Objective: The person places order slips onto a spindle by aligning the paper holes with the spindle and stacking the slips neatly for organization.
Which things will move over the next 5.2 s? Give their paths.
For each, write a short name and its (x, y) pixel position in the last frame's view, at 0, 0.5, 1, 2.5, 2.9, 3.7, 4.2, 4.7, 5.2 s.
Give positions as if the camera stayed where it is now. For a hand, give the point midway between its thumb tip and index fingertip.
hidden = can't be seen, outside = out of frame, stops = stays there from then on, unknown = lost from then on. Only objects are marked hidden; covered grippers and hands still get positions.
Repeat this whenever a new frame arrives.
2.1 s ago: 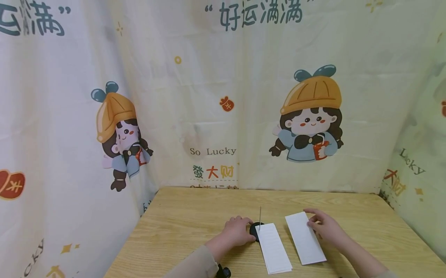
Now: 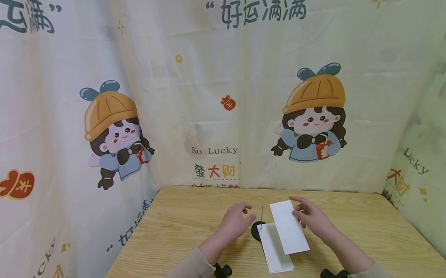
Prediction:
white paper order slip: (289, 227) (284, 224) (279, 226) (275, 227) (274, 226) (274, 226) (274, 226) stops
left hand: (255, 215) (257, 212) (259, 209) (264, 209) (262, 208) (262, 209) (262, 210) (262, 210) (260, 213)
right hand: (292, 207) (288, 204) (283, 205) (279, 207) (279, 207) (279, 207) (279, 208) stops

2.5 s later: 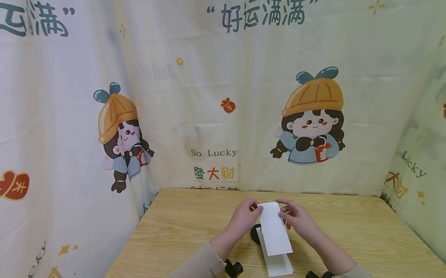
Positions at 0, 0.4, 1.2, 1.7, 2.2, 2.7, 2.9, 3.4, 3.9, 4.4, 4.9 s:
white paper order slip: (275, 229) (274, 228) (273, 228) (273, 228) (273, 230) (272, 231) (274, 234) (272, 241) (273, 244) (274, 247) (275, 250)
left hand: (263, 211) (262, 209) (261, 210) (261, 211) (261, 212) (260, 215) (259, 218) (259, 224) (259, 227) (257, 233) (256, 235)
right hand: (278, 209) (278, 209) (278, 209) (278, 210) (278, 211) (277, 213) (277, 215) (276, 222) (275, 225) (274, 231) (274, 233)

